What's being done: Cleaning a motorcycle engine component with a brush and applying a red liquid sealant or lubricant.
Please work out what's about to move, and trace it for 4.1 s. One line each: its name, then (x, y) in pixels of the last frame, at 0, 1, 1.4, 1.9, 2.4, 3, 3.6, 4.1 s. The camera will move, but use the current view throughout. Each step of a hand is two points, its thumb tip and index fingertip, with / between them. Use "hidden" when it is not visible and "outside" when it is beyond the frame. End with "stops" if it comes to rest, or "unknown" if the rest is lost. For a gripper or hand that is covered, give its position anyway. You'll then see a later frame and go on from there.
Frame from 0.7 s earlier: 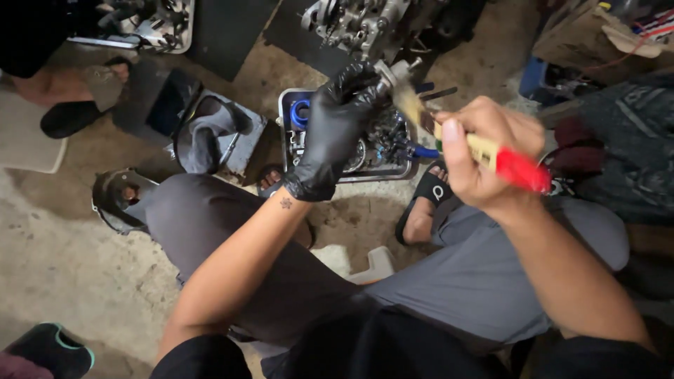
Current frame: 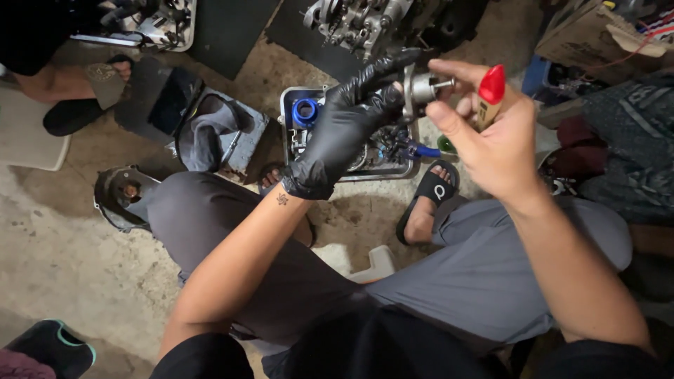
metal flanged engine part with shaft: (421, 89) (427, 95) (443, 89) (438, 91) (435, 94) (438, 94) (431, 99) (439, 93)
wooden paintbrush with red-tipped handle: (488, 103) (490, 124) (503, 129) (489, 142) (483, 148) (487, 147) (473, 158) (477, 157)
left hand: (405, 104)/(404, 71) (398, 91)/(410, 74) (419, 110)/(417, 70) (417, 111)/(423, 73) (415, 110)/(422, 75) (417, 115)/(424, 74) (412, 108)/(419, 81) (407, 114)/(402, 85)
right hand: (431, 104)/(437, 70) (425, 112)/(444, 83) (434, 107)/(461, 81) (421, 116)/(459, 87) (418, 119)/(453, 91) (420, 121)/(460, 91) (412, 122)/(450, 97) (416, 120)/(457, 96)

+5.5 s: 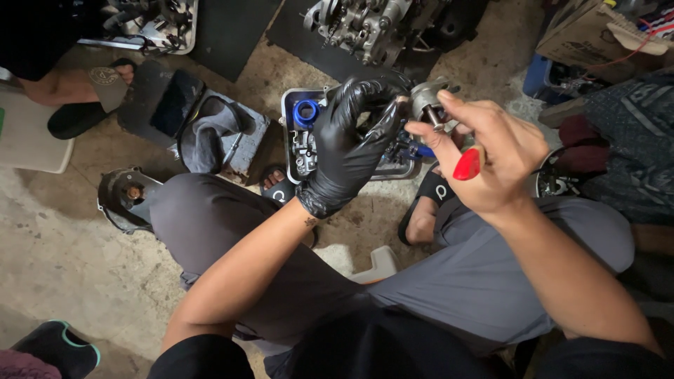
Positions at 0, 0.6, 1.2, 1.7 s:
metal flanged engine part with shaft: (428, 101) (444, 89) (429, 100) (426, 100)
wooden paintbrush with red-tipped handle: (470, 160) (499, 146) (467, 165) (469, 159)
right hand: (407, 127)/(446, 102) (426, 115)/(468, 85) (416, 123)/(444, 105) (410, 125)/(447, 97)

